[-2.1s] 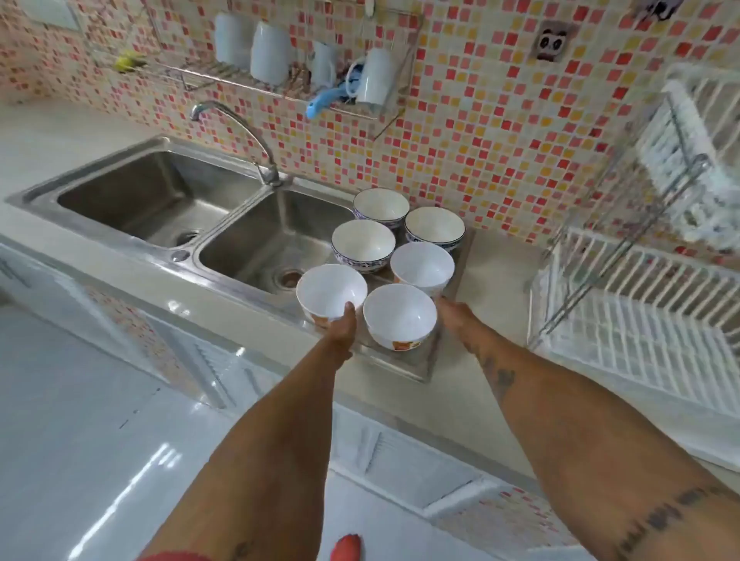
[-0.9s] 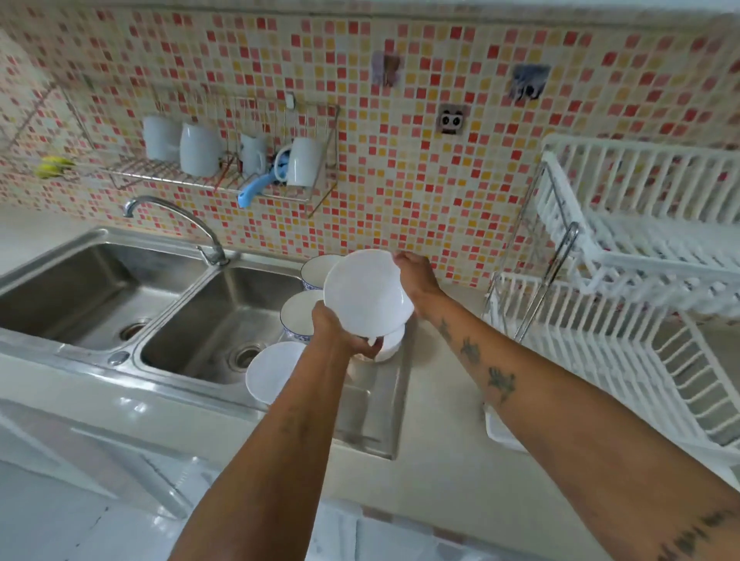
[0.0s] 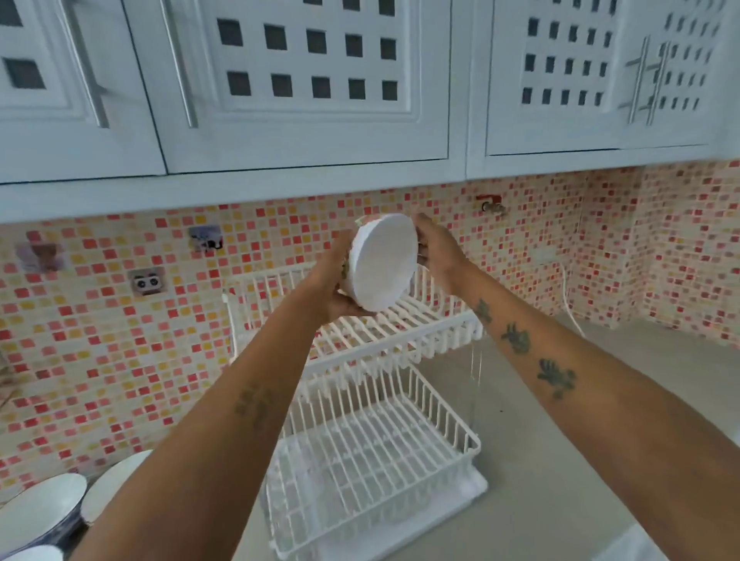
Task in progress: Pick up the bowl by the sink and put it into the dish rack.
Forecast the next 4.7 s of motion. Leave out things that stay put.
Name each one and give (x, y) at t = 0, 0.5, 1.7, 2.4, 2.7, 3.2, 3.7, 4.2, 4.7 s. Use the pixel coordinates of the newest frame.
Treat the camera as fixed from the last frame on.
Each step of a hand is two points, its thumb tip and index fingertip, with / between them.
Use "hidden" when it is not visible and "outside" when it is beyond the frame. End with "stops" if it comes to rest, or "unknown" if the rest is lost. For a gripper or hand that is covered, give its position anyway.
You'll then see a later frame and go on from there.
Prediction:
white bowl with cartoon print: (382, 263) (416, 303) (389, 313) stops
white bowl with cartoon print: outside outside outside outside outside outside outside (207, 273) (393, 247)
left hand: (357, 231)/(370, 254) (430, 321)/(391, 284) outside outside outside outside outside (179, 237)/(230, 255) (414, 255)/(374, 243)
right hand: (410, 212)/(392, 230) (412, 286)/(423, 286) (43, 333)/(70, 361) outside outside outside outside (263, 205)/(258, 231) (412, 217)/(411, 226)

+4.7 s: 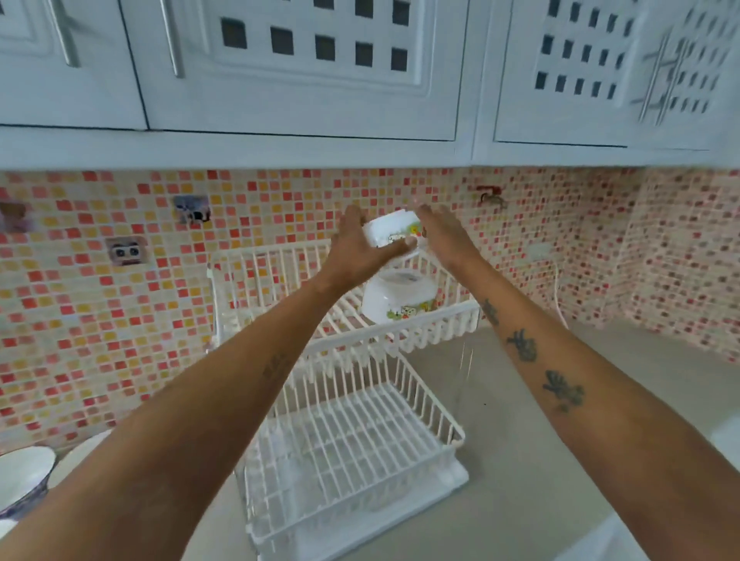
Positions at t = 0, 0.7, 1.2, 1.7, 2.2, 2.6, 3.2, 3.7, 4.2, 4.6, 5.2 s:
white bowl with cartoon print: (392, 230) (408, 287) (394, 291) stops
white bowl with cartoon print: (86, 542) (86, 542) (86, 542) (86, 542) (86, 542) (86, 542) (88, 542) (54, 493) (90, 261) (342, 222) (412, 261)
left hand: (413, 240)/(372, 225) (417, 314)/(393, 272) (389, 293)/(364, 251) (20, 329)/(27, 332) outside outside outside outside/(33, 508) (32, 255)/(100, 249) (304, 196)/(329, 216) (420, 279)/(398, 244)
right hand: (414, 199)/(411, 210) (401, 266)/(417, 260) (409, 254)/(421, 238) (79, 297)/(94, 261) (30, 468)/(57, 468) (91, 478)/(116, 474) (128, 512)/(118, 497) (75, 440)/(82, 442) (109, 211)/(118, 216) (375, 171)/(361, 183) (428, 227)/(420, 253)

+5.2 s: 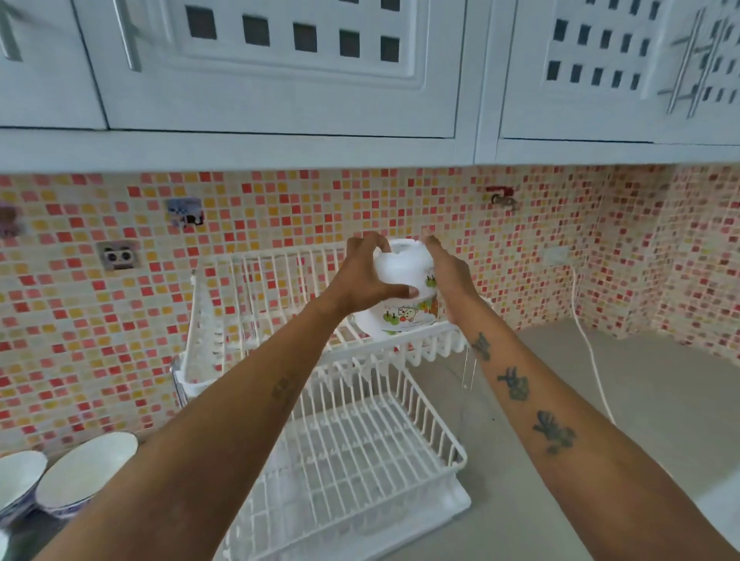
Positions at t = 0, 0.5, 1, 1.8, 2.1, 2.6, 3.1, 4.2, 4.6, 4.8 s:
white bowl with cartoon print: (405, 270) (403, 292) (402, 291) hidden hidden hidden hidden hidden (400, 290) (400, 290)
blue floral patterned bowl: outside outside outside outside outside outside outside outside (185, 241) (264, 247)
left hand: (414, 290)/(391, 250) (404, 317)/(387, 274) (402, 311)/(384, 274) (37, 270)/(35, 289) outside outside outside outside (51, 217)/(148, 249) (169, 211)/(226, 254)
right hand: (423, 233)/(414, 261) (416, 264)/(428, 270) (417, 262)/(424, 264) (66, 228)/(49, 228) outside outside outside (7, 336)/outside (213, 228)/(191, 191) (288, 217)/(272, 207)

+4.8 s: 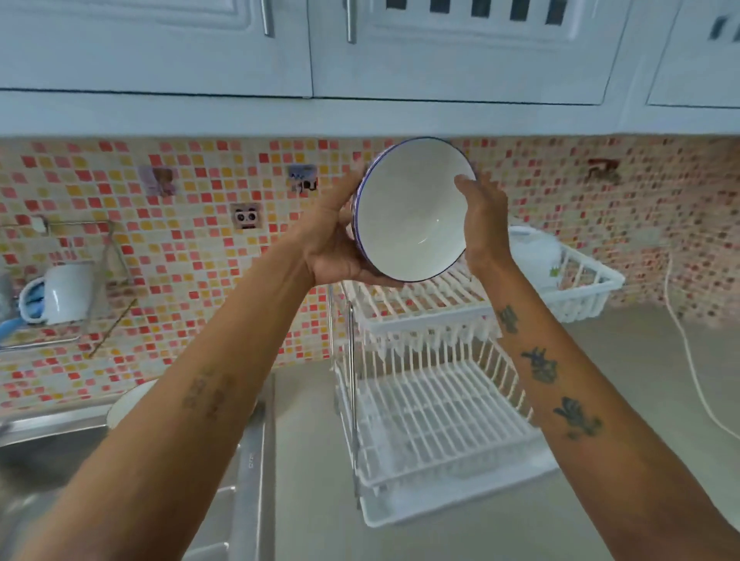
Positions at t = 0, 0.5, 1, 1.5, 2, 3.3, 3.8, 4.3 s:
blue floral patterned bowl: (414, 209) (414, 255) (418, 283) (415, 286) (417, 296) stops
blue banded patterned bowl: (227, 399) (227, 399) (227, 399) (227, 399) (227, 399) (223, 398) (216, 404) (213, 272)
left hand: (367, 172)/(391, 214) (437, 263)/(401, 242) (433, 310)/(419, 243) (431, 311)/(410, 241) (273, 227)/(277, 232) (204, 415)/(204, 414) (195, 426)/(196, 402) (153, 252)/(212, 255)
right hand: (457, 181)/(441, 171) (427, 218)/(421, 254) (424, 259)/(429, 271) (422, 254)/(434, 265) (304, 200)/(298, 203) (239, 412)/(248, 398) (247, 419)/(248, 392) (267, 286)/(259, 240)

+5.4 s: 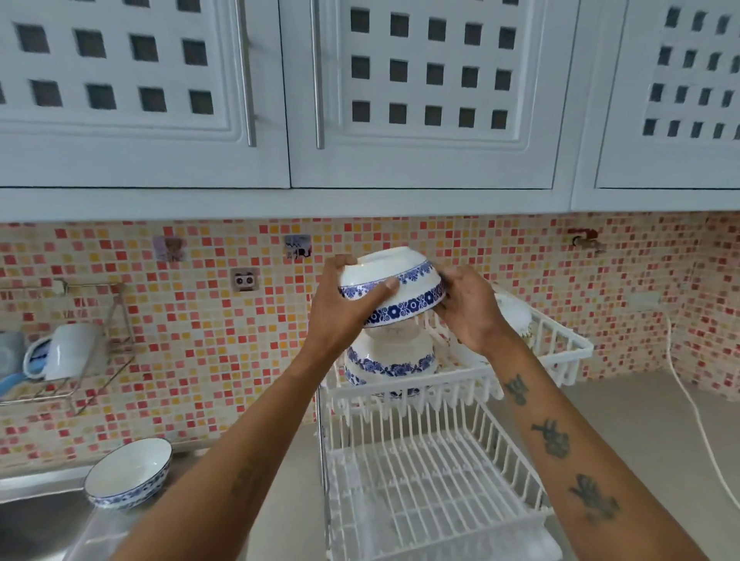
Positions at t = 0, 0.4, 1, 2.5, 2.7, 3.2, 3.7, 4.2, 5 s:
blue banded patterned bowl: (391, 286) (391, 318) (395, 340) hidden hidden hidden hidden hidden (401, 350)
blue floral patterned bowl: (128, 473) (128, 473) (128, 473) (128, 473) (128, 473) (128, 473) (131, 470) (135, 478) (181, 352)
left hand: (398, 284)/(361, 263) (415, 326)/(371, 289) (420, 360)/(367, 305) (23, 485)/(35, 490) (54, 497)/(59, 503) (101, 478)/(97, 496) (110, 491)/(101, 482) (108, 512)/(100, 486) (144, 403)/(151, 357)
right hand: (444, 271)/(417, 276) (403, 284)/(397, 300) (405, 322)/(400, 325) (134, 439)/(147, 433) (139, 467)/(169, 467) (138, 478)/(173, 474) (150, 477)/(169, 468) (161, 496)/(173, 478) (205, 354)/(213, 321)

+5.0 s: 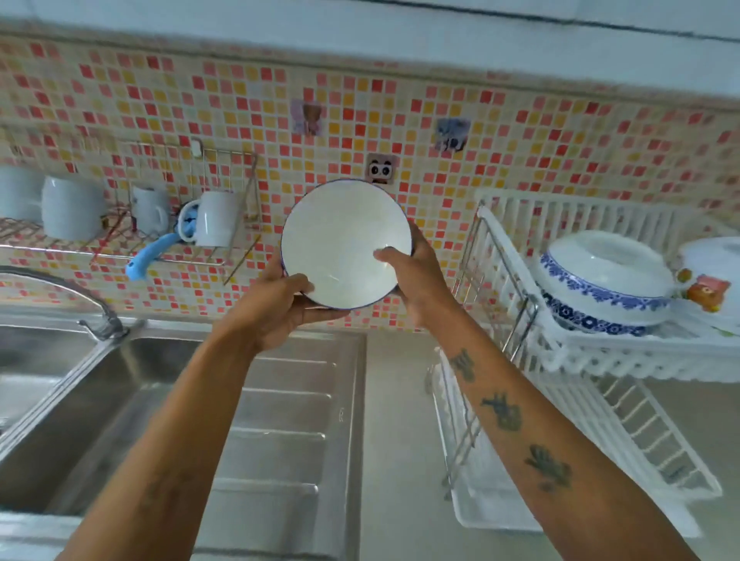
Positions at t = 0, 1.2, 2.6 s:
blue floral patterned bowl: (347, 244) (691, 213) (649, 263)
left hand: (314, 294)/(316, 245) (731, 260)/(684, 175) (672, 316)/(633, 237)
right hand: (375, 252)/(383, 214) outside/(683, 177) (696, 251)/(712, 231)

